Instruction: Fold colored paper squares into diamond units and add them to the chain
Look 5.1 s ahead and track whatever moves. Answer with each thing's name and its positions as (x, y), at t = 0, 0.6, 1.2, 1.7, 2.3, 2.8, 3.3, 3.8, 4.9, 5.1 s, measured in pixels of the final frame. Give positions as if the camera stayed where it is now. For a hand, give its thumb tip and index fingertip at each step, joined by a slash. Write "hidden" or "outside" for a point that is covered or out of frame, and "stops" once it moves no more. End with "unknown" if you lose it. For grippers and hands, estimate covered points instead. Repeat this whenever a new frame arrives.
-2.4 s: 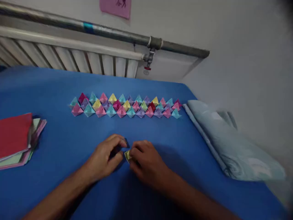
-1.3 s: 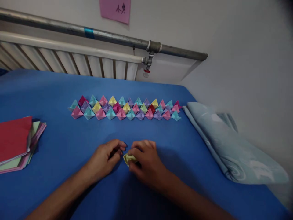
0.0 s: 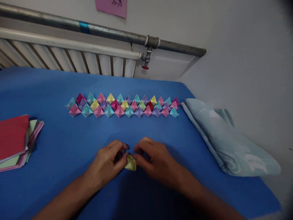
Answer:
yellow folded paper unit: (131, 163) (129, 152) (126, 151) (123, 150) (128, 153) (129, 152) (130, 153) (132, 153) (129, 152) (129, 152)
left hand: (126, 152)/(128, 152) (119, 145)/(124, 144) (122, 147)/(126, 150) (122, 148)/(125, 152) (119, 145)/(123, 144) (125, 153)/(129, 147) (124, 153)/(128, 150) (129, 151)/(133, 152) (125, 150)/(128, 151) (125, 150)/(127, 150)
right hand: (136, 154)/(135, 155) (133, 154)/(130, 154) (127, 151)/(126, 153) (125, 150)/(124, 152) (140, 147)/(137, 149) (133, 155)/(131, 152) (133, 155)/(130, 150) (143, 143)/(138, 142) (135, 156)/(129, 155) (135, 155)/(131, 154)

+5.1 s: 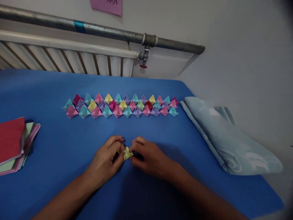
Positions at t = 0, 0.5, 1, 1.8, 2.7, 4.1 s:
yellow folded paper unit: (127, 153) (127, 154) (126, 156) (123, 154) (128, 153) (124, 159)
right hand: (133, 156)/(129, 155) (131, 151)/(130, 156) (128, 152)/(128, 157) (127, 153)/(125, 158) (136, 142)/(133, 144) (131, 152)/(128, 154)

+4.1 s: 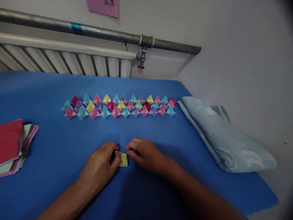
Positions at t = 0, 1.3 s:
left hand: (118, 152)/(119, 152) (116, 153)/(115, 157)

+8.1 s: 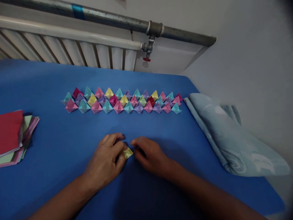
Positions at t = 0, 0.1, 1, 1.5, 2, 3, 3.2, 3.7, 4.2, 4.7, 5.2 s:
yellow folded paper unit: (127, 152) (127, 152) (128, 155) (127, 156) (128, 155) (127, 152) (127, 148) (138, 143) (132, 141) (133, 142) (133, 143)
left hand: (121, 151)/(126, 150) (121, 151)/(126, 150) (124, 152)/(125, 153) (123, 152)/(124, 155) (125, 153)/(128, 152) (124, 150)/(126, 151) (122, 146)/(127, 148) (135, 142)/(141, 132) (133, 141)/(133, 130) (134, 141)/(133, 131) (134, 142)/(134, 133)
right hand: (137, 150)/(129, 147) (136, 151)/(129, 148) (135, 152)/(125, 155) (133, 151)/(127, 156) (134, 151)/(129, 157) (137, 148)/(128, 147) (136, 143)/(132, 140) (145, 142)/(142, 132) (138, 142)/(137, 132) (137, 140)/(134, 133) (135, 141)/(133, 139)

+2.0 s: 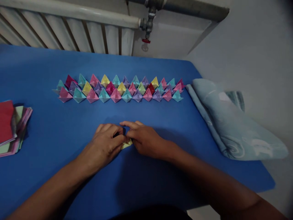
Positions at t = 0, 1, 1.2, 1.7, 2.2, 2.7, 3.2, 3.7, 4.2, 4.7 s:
yellow folded paper unit: (127, 144) (126, 141) (126, 136) (137, 131) (131, 129) (132, 131) (132, 132) stops
left hand: (124, 141)/(127, 140) (123, 138)/(125, 140) (120, 134)/(125, 137) (133, 129)/(140, 120) (131, 130)/(132, 119) (133, 130)/(132, 120) stops
right hand: (134, 139)/(129, 145) (136, 136)/(127, 135) (135, 131)/(130, 128) (144, 129)/(141, 120) (137, 130)/(136, 120) (136, 129)/(133, 121) (134, 129)/(132, 127) (131, 132)/(131, 128) stops

